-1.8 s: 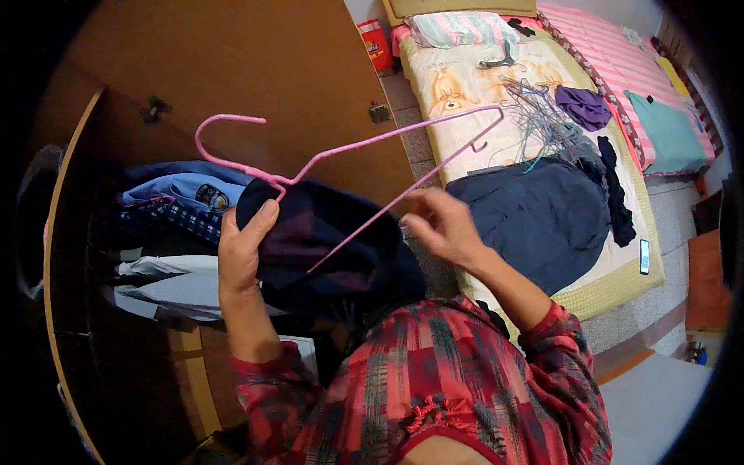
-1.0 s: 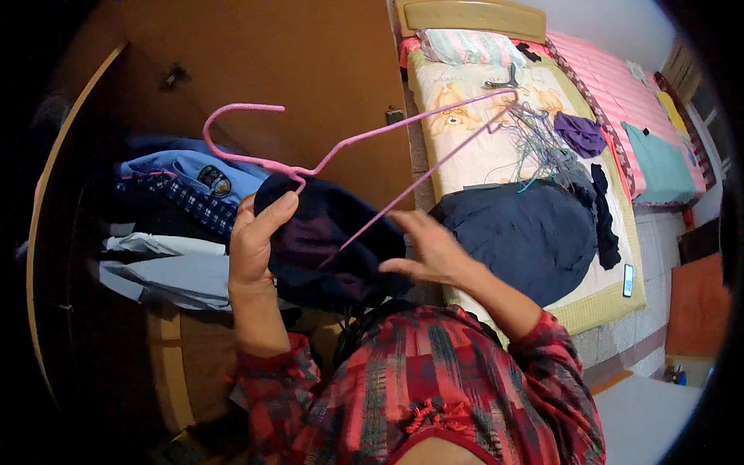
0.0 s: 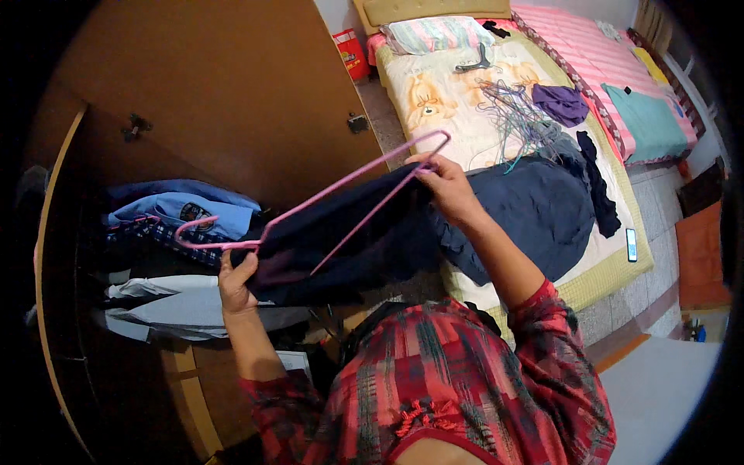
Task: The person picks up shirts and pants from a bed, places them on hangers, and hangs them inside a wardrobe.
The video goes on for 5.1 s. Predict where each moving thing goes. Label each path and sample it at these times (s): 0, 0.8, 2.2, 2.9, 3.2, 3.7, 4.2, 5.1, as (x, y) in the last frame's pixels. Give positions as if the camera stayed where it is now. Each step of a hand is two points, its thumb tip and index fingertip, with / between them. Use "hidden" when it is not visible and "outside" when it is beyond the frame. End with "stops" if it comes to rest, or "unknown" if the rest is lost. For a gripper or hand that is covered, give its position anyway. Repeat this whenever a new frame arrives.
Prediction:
pink clothes hanger: (262, 241) (302, 209) (376, 87) (310, 114) (288, 161) (323, 154) (271, 217) (247, 216)
dark navy shirt: (349, 244) (350, 247) (349, 210) (355, 208) (344, 225) (378, 233) (340, 249) (323, 247)
left hand: (251, 257)/(242, 236) (286, 202)/(301, 198) (188, 237)/(191, 236) (249, 231)/(251, 226) (248, 215)/(257, 209) (279, 247)/(276, 237) (231, 224)/(238, 224) (229, 244)/(226, 242)
right hand: (414, 175)/(406, 166) (452, 135)/(428, 154) (527, 121)/(512, 123) (536, 117)/(516, 126) (498, 143)/(484, 158) (532, 132)/(514, 143) (488, 171)/(469, 184) (414, 177)/(422, 166)

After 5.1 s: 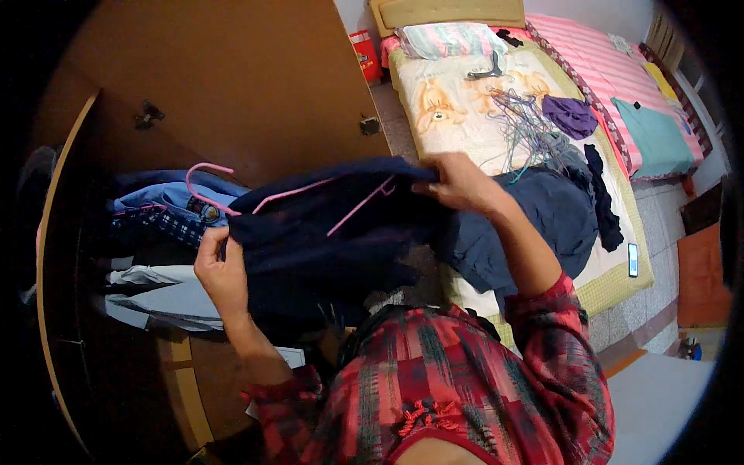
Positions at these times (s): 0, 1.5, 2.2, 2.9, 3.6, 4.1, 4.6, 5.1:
pink clothes hanger: (258, 208) (187, 256) (200, 247) (262, 236) (215, 250) (226, 200) (235, 259) (281, 268)
dark navy shirt: (331, 244) (296, 255) (284, 236) (308, 270) (265, 258) (269, 270) (295, 293) (341, 271)
left hand: (238, 235)/(234, 233) (181, 272)/(176, 270) (191, 268)/(185, 268) (242, 260)/(239, 260) (209, 270)/(205, 264) (198, 314)/(191, 312) (197, 282)/(193, 261) (285, 263)/(289, 247)
right hand: (425, 181)/(434, 171) (349, 153)/(346, 145) (345, 205)/(351, 186) (335, 201)/(332, 178) (325, 188)/(300, 154) (333, 151)/(333, 151) (346, 192)/(344, 179) (392, 201)/(389, 183)

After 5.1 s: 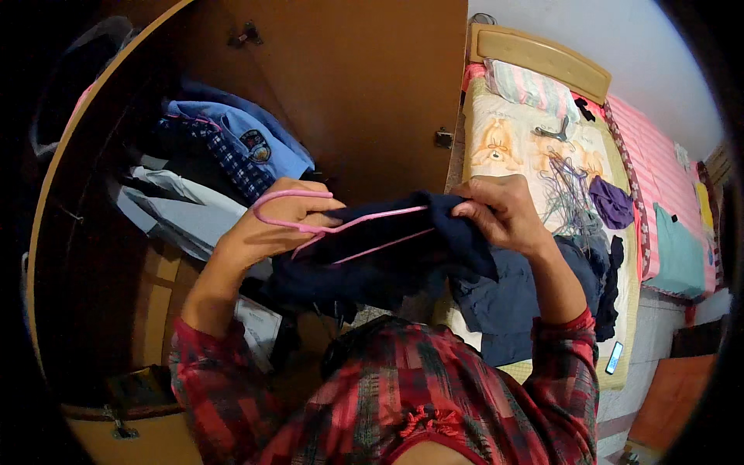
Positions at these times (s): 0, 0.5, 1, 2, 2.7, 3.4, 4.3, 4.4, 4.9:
pink clothes hanger: (329, 230) (349, 162) (258, 161) (284, 161) (199, 249) (144, 218) (102, 232) hidden hidden
dark navy shirt: (384, 256) (370, 242) (335, 221) (335, 237) (313, 272) (284, 237) (227, 261) (226, 259) (223, 244)
left hand: (332, 227)/(341, 215) (272, 212)/(281, 185) (242, 218)/(245, 201) (256, 228)/(259, 208) (188, 276)/(179, 265) (180, 267)/(182, 265) (135, 267)/(143, 277) (132, 262)/(139, 271) (128, 244)/(132, 242)
right hand: (456, 213)/(458, 197) (469, 187)/(464, 181) (443, 119)/(440, 106) (368, 178)/(378, 181) (297, 246)/(300, 242) (223, 228)/(226, 232) (121, 231)/(131, 231) (115, 227)/(125, 226) (113, 203)/(120, 201)

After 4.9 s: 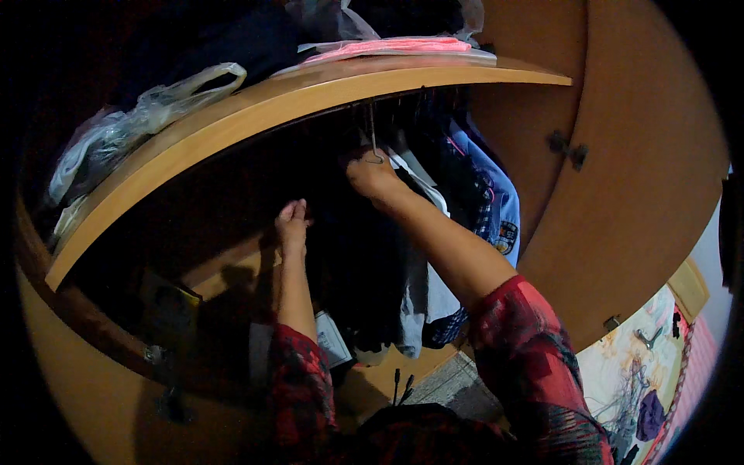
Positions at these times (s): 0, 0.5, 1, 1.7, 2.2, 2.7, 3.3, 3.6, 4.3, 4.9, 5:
dark navy shirt: (349, 262) (373, 285) (441, 289) stops
left hand: (303, 201)/(306, 203) (304, 230)/(308, 225) (310, 237)/(305, 228) (513, 413)/(523, 403) (534, 386)/(544, 376) (540, 389)/(548, 384) (540, 411)/(543, 407) (543, 416)/(547, 412) (549, 427)/(550, 423) stops
right hand: (343, 159)/(346, 163) (345, 212)/(352, 216) (451, 334)/(454, 325) (494, 459)/(496, 457) (502, 453)/(503, 452) (507, 461)/(503, 461) outside outside outside (563, 453)/(566, 456) (570, 448)/(575, 451)

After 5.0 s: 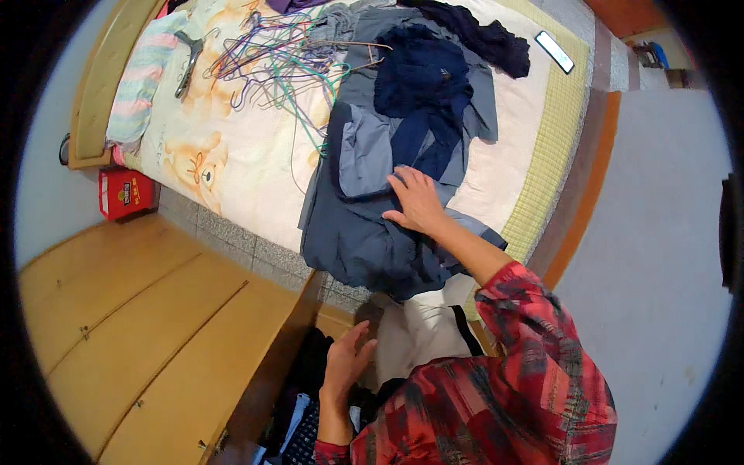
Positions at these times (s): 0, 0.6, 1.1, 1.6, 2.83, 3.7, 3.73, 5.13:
slate blue jacket with gray lining: (378, 219) (381, 247) (370, 348) (366, 435) (244, 425) (263, 409) (267, 408) (323, 289)
left hand: (375, 344)/(366, 324) (374, 354)/(362, 330) (344, 448)/(336, 409) outside outside outside outside (266, 384)/(259, 345)
right hand: (391, 204)/(396, 186) (388, 356)/(374, 338) (389, 464)/(374, 454) outside outside outside outside (259, 354)/(273, 331)

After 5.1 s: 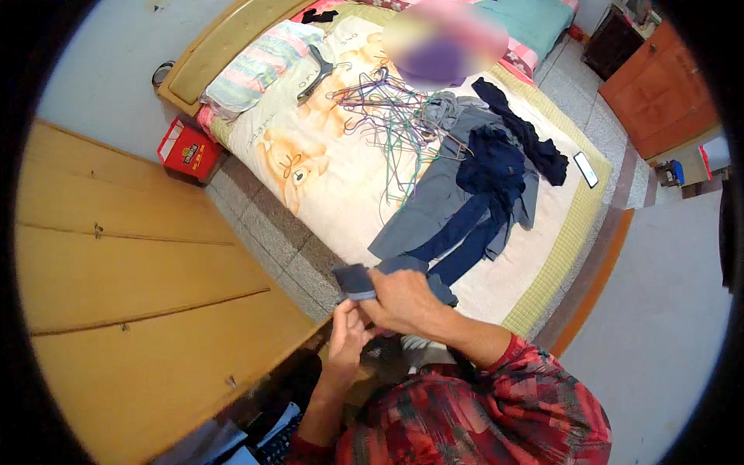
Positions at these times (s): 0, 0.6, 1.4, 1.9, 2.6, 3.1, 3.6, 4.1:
slate blue jacket with gray lining: (401, 285) (366, 281) (371, 285) (376, 287) (380, 288) (383, 290) (388, 302) (383, 323)
teal clothes hanger: (403, 153) (403, 153) (406, 166) (447, 163) (449, 174) (463, 146) (457, 112) (449, 103)
lavender clothes hanger: (395, 139) (395, 139) (395, 139) (395, 139) (403, 143) (406, 113) (431, 118) (500, 137)
left hand: (366, 322)/(362, 294) (310, 282)/(319, 280) (311, 323)/(320, 308) (318, 325)/(328, 308) (329, 327)/(337, 307) (333, 333)/(340, 307) (336, 357)/(343, 317) (333, 379)/(340, 336)
right hand: (366, 297)/(380, 286) (356, 353)/(335, 340) (377, 205)/(378, 204) (438, 204)/(440, 204) (406, 203)/(411, 201) (410, 167)/(414, 167) (467, 161)/(467, 162) (525, 169)/(516, 170)

